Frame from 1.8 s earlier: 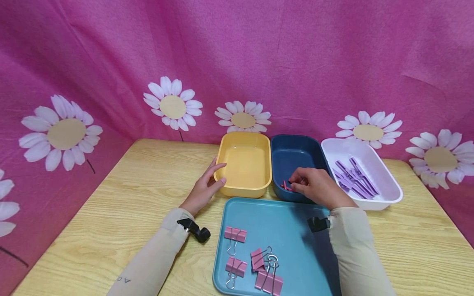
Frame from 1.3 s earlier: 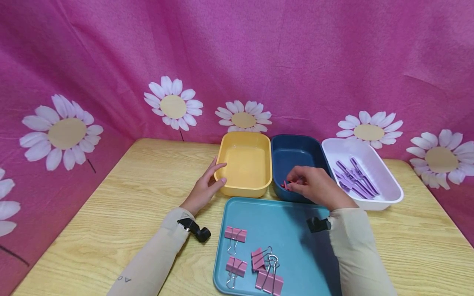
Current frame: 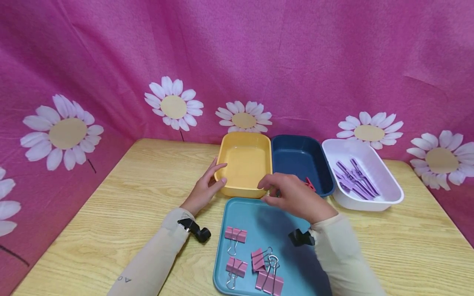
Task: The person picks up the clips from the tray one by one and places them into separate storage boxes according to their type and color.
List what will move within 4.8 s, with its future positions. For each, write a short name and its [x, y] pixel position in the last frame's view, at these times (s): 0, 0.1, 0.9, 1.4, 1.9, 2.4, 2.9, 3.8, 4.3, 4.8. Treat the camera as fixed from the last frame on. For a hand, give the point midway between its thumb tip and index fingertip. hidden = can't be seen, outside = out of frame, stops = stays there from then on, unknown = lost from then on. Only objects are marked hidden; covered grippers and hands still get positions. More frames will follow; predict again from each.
right hand: [261, 194] [258, 196] [242, 212] [236, 223] [236, 226] [233, 230] [232, 236] [234, 234] [233, 232] [231, 231]

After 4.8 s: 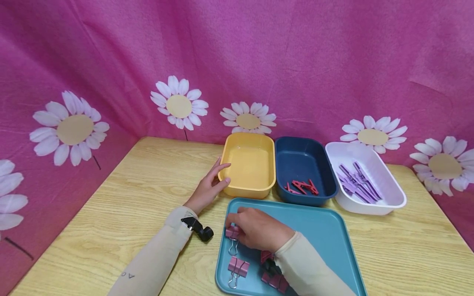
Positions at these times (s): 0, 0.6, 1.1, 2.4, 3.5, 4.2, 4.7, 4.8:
pink binder clip: [233, 235] [239, 225] [248, 214] [260, 194] [261, 183] stops
right hand: [234, 230] [240, 222] [247, 212] [260, 192] [261, 182] stops

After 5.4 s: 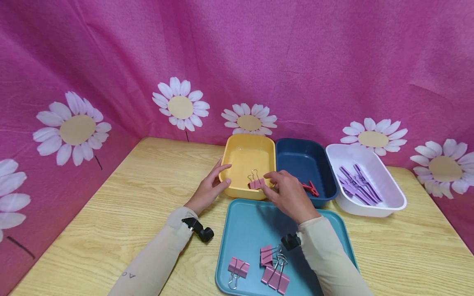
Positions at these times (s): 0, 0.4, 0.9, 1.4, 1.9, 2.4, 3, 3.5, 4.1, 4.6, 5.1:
right hand: [264, 181] [263, 181] [261, 186] [264, 200] [264, 212] [264, 220] [265, 232] [265, 244] [263, 251] stops

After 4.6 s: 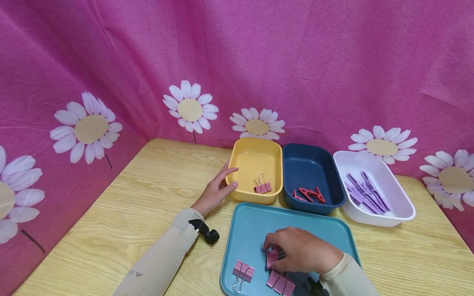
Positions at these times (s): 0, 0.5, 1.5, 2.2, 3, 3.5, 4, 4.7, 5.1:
pink binder clip: [273, 258] [272, 255] [274, 241] [276, 234] [277, 220] [271, 210] [269, 196] [265, 186] [264, 183]
large pink binder clip: [281, 283] [280, 280] [280, 268] stops
right hand: [269, 255] [269, 252] [272, 239] [273, 232] [274, 220] [268, 210] [267, 195] [263, 185] [263, 180]

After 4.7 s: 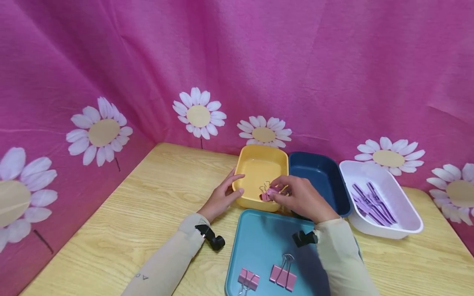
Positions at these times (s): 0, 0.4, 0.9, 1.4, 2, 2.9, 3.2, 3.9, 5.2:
pink binder clip: [272, 193] [271, 190] [267, 188] [262, 195] stops
right hand: [270, 191] [270, 186] [265, 187] [268, 185] [271, 187] [283, 206] [285, 216] [282, 226] [281, 257]

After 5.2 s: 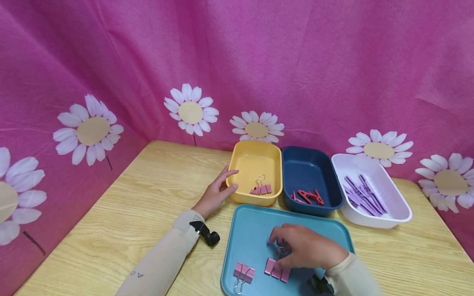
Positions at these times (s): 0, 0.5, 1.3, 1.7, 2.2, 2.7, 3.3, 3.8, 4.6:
large pink binder clip: [277, 269] [277, 269] [277, 270] [277, 270] [276, 269] [277, 269] [276, 269] [274, 264] [267, 240]
right hand: [274, 250] [275, 253] [275, 259] [276, 259] [275, 258] [276, 257] [276, 255] [274, 251] [268, 228]

